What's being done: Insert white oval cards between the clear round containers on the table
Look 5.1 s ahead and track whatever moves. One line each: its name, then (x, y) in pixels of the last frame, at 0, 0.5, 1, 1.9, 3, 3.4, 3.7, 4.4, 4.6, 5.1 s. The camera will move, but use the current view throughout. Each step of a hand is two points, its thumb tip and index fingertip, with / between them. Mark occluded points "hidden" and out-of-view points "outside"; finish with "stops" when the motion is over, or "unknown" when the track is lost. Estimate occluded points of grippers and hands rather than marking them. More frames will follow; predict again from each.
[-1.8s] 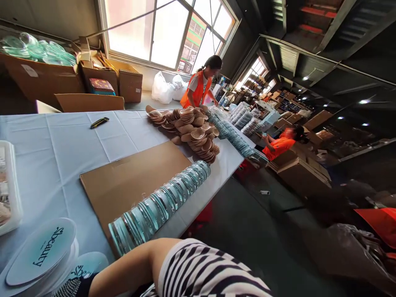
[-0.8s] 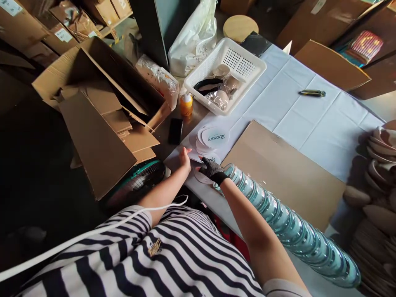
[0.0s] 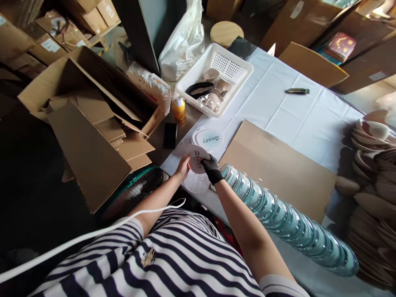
stack of white oval cards: (198, 158) (240, 186) (330, 264) outside outside outside outside (386, 257) (378, 261) (383, 265)
white oval card: hidden hidden hidden hidden outside outside outside outside (347, 296) (340, 274)
right hand: (201, 157)/(199, 154) (247, 184)/(253, 168) (357, 287)/(331, 269) outside outside unknown

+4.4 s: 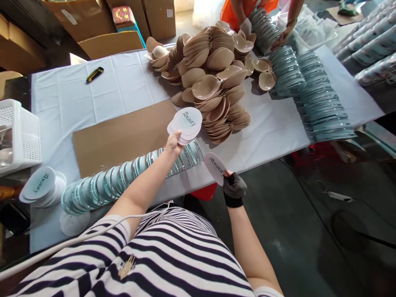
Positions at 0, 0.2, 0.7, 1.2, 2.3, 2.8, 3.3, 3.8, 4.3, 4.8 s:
stack of white oval cards: (186, 125) (195, 128) (197, 128) (197, 130) (179, 132) (179, 133) (165, 140) (162, 138) (162, 138) (162, 141)
white oval card: (216, 168) (205, 164) (200, 155) hidden hidden hidden hidden hidden hidden hidden
white oval card: hidden hidden hidden (199, 127) (191, 157) hidden hidden hidden hidden hidden
white oval card: hidden hidden hidden hidden (180, 130) (181, 131) (186, 145) (177, 164) hidden hidden
left hand: (182, 130)/(181, 125) (191, 131)/(191, 126) (192, 132)/(192, 127) (193, 133)/(192, 129) (176, 135)/(175, 130) (175, 136)/(175, 132) (168, 142)/(167, 140) (160, 139)/(159, 136) (160, 140)/(160, 138) (159, 144)/(160, 143)
right hand: (227, 172)/(225, 171) (210, 169)/(209, 168) (201, 157)/(202, 158) (212, 139)/(217, 134) (191, 165)/(191, 166) (192, 154)/(191, 154) (192, 157)/(195, 155) (177, 170)/(180, 169) (175, 172)/(173, 174) (178, 149)/(184, 141)

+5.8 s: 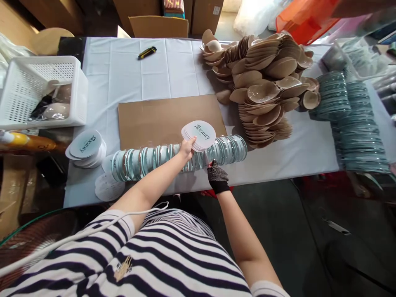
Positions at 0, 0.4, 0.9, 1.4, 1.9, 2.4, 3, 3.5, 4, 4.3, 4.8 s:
stack of white oval cards: (199, 135) (199, 134) (200, 136) (191, 138) (188, 135) (188, 135) (177, 138) (172, 134) stops
white oval card: (201, 134) (200, 133) (202, 134) (207, 150) (195, 161) hidden hidden hidden hidden hidden hidden
white oval card: hidden hidden hidden hidden (190, 134) (190, 135) (183, 140) (185, 173) (182, 162) hidden hidden
left hand: (196, 136)/(195, 132) (196, 136)/(195, 132) (197, 138)/(197, 135) (195, 143)/(193, 140) (187, 137)/(186, 132) (186, 137)/(184, 132) (184, 142)/(182, 139) (171, 136)/(169, 131) (172, 137)/(171, 133) stops
right hand: (208, 164)/(208, 164) (206, 163)/(200, 163) (217, 148)/(216, 144) (212, 167)/(210, 168) (195, 167)/(196, 166) (192, 165)/(190, 167) (192, 145)/(195, 139) (187, 183)/(189, 179) (181, 168)/(180, 170) (177, 166)/(174, 168) (183, 157)/(187, 152)

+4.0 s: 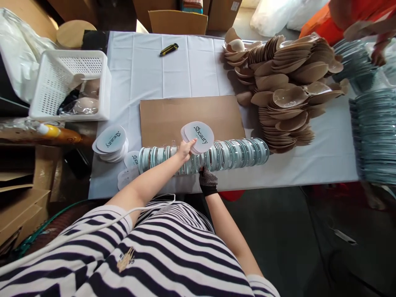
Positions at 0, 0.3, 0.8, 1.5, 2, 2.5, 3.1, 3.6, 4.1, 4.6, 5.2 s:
stack of white oval cards: (198, 137) (198, 136) (198, 137) (183, 138) (182, 139) (184, 139) (167, 135) (168, 136) (169, 138) (158, 141) (156, 137)
white oval card: (200, 136) (199, 135) (200, 135) (194, 180) (190, 165) hidden hidden hidden hidden hidden hidden
white oval card: hidden hidden hidden (185, 137) (184, 138) (186, 138) (193, 174) (179, 165) hidden hidden hidden
white oval card: hidden hidden hidden hidden hidden hidden (169, 134) (170, 135) (171, 137) (165, 143) (166, 165)
left hand: (197, 138)/(195, 134) (198, 138)/(196, 135) (198, 139)/(195, 135) (181, 138)/(179, 135) (182, 140)/(180, 137) (183, 141)/(180, 138) (165, 135)/(164, 131) (167, 136)/(166, 134) (167, 137)/(166, 134) (165, 144)/(164, 142) (153, 136)/(153, 134)
right hand: (202, 169)/(201, 170) (200, 167)/(195, 168) (209, 159)/(211, 154) (196, 188)/(198, 182) (191, 171)/(190, 172) (200, 152)/(203, 146) (197, 179)/(200, 175) (180, 175)/(182, 174) (174, 171)/(173, 170) (171, 149)/(174, 139) (164, 176)/(168, 171)

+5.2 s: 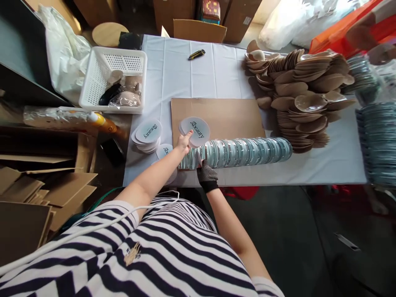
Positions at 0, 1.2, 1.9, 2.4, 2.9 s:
stack of white oval cards: (195, 131) (195, 132) (182, 132) stops
white oval card: (196, 130) (196, 131) (191, 173) hidden hidden
left hand: (192, 130)/(192, 129) (193, 131)/(191, 130) (179, 128)/(180, 128) unknown
right hand: (200, 168)/(201, 165) (205, 152)/(203, 151) (196, 180)/(196, 172) (185, 166)/(186, 166) (183, 167)/(184, 173)

